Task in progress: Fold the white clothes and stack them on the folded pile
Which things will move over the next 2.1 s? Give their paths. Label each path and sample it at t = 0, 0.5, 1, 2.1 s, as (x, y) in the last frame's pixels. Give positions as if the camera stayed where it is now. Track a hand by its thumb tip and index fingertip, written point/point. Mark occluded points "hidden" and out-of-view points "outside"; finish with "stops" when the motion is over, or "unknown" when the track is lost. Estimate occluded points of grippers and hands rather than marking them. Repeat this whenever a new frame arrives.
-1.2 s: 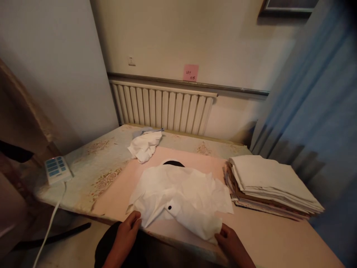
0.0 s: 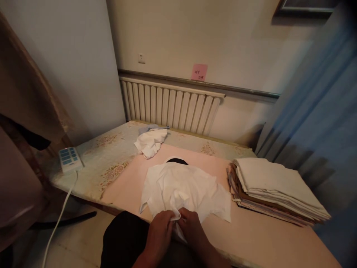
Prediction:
white buttoned shirt with black collar: (180, 194) (181, 193) (180, 191) (193, 135)
left hand: (173, 218)/(175, 218) (185, 232)/(178, 216) (167, 198)/(170, 199) (154, 81)/(156, 83)
right hand: (178, 217)/(177, 222) (179, 214)/(185, 217) (199, 186)/(200, 191) (248, 101)/(249, 99)

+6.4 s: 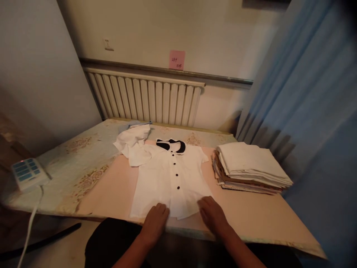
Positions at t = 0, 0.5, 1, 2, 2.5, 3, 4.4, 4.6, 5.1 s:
white buttoned shirt with black collar: (171, 180) (171, 175) (170, 173) (172, 179) (172, 182) (172, 184) (171, 184) (172, 184) (173, 187)
left hand: (166, 217)/(167, 216) (161, 186)/(161, 189) (163, 204)/(165, 205) (152, 217)/(154, 218) (153, 224)/(155, 225) (165, 224)/(168, 222) (167, 199)/(165, 191) (166, 196)/(166, 192) (172, 205)/(173, 208)
right hand: (204, 207)/(200, 205) (194, 187)/(192, 190) (194, 200)/(190, 197) (207, 209)/(206, 211) (210, 214)/(207, 216) (193, 218)/(192, 219) (182, 194)/(180, 187) (183, 200)/(183, 199) (186, 228)/(187, 229)

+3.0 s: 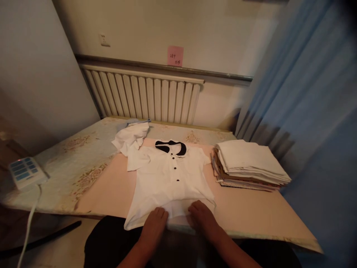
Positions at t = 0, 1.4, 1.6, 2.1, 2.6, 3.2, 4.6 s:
left hand: (164, 220)/(167, 219) (166, 196)/(164, 189) (165, 193)/(165, 190) (171, 202)/(172, 205) (168, 226)/(171, 223) (134, 214)/(133, 211) (157, 179)/(155, 171)
right hand: (191, 214)/(191, 216) (181, 191)/(179, 184) (182, 197)/(182, 197) (184, 225)/(186, 226) (192, 228)/(192, 231) (216, 199)/(214, 196) (175, 196)/(170, 184)

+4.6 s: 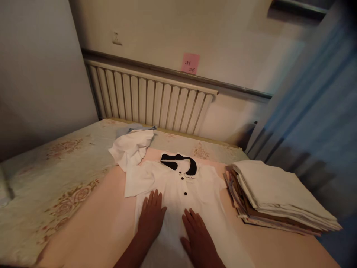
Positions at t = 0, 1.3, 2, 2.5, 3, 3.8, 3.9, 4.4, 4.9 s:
white buttoned shirt with black collar: (177, 208) (179, 201) (178, 201) (179, 201) (179, 201) (179, 202) (179, 202) (180, 202) hidden
right hand: (187, 236)/(182, 216) (184, 170)/(182, 172) (182, 178)/(178, 177) (183, 178)/(180, 176) (181, 173)/(180, 175) (177, 171)/(172, 169) (178, 173)/(172, 170) (166, 162)/(165, 164) unknown

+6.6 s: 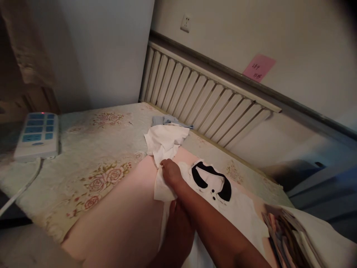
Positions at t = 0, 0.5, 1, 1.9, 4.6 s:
white buttoned shirt with black collar: (209, 227) (206, 229) (207, 229) (203, 231) (209, 234)
right hand: (164, 167)/(160, 165) (156, 175)/(149, 174) (169, 165)/(165, 159) (186, 163)/(183, 163) (151, 195)/(151, 191)

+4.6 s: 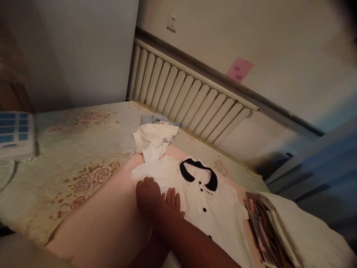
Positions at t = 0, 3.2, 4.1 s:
white buttoned shirt with black collar: (196, 222) (206, 232) (194, 225)
left hand: (182, 210)/(180, 198) (178, 212)/(183, 202) (163, 189)/(162, 190)
right hand: (140, 192)/(141, 189) (185, 208)/(188, 207) unknown

